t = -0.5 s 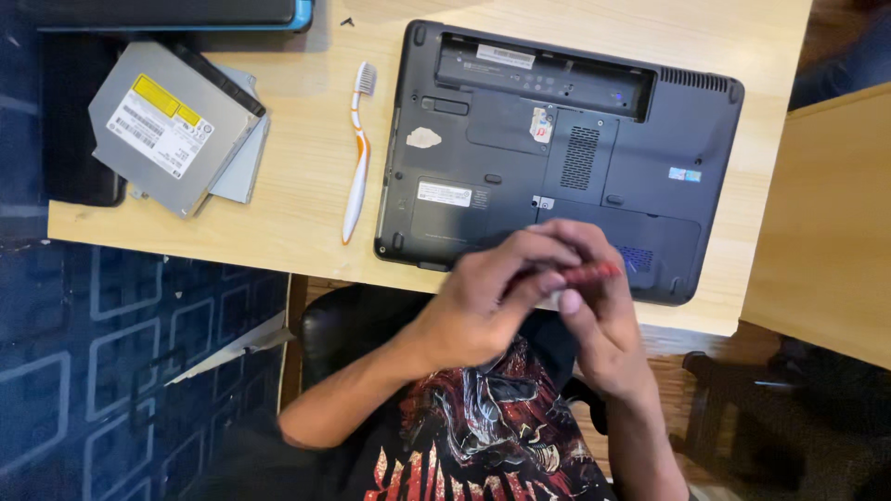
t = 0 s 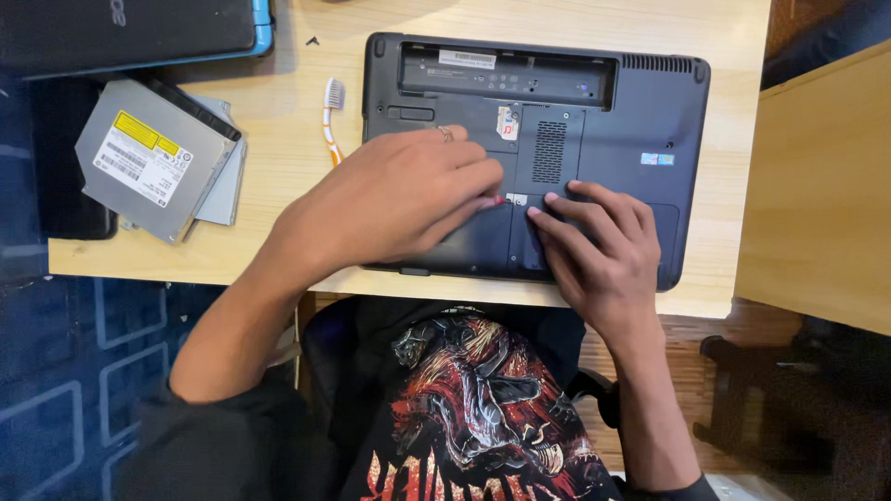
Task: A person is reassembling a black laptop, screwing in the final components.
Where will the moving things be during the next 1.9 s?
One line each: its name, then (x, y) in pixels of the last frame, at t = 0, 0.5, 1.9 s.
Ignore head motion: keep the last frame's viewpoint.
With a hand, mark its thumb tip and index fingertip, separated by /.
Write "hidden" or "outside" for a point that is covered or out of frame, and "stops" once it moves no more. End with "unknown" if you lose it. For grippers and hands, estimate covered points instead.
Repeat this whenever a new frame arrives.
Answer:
left hand: (493, 203)/(469, 197) (492, 207)/(471, 201) (538, 214)/(527, 234)
right hand: (543, 224)/(533, 212) (528, 234)/(520, 222) (529, 242)/(539, 245)

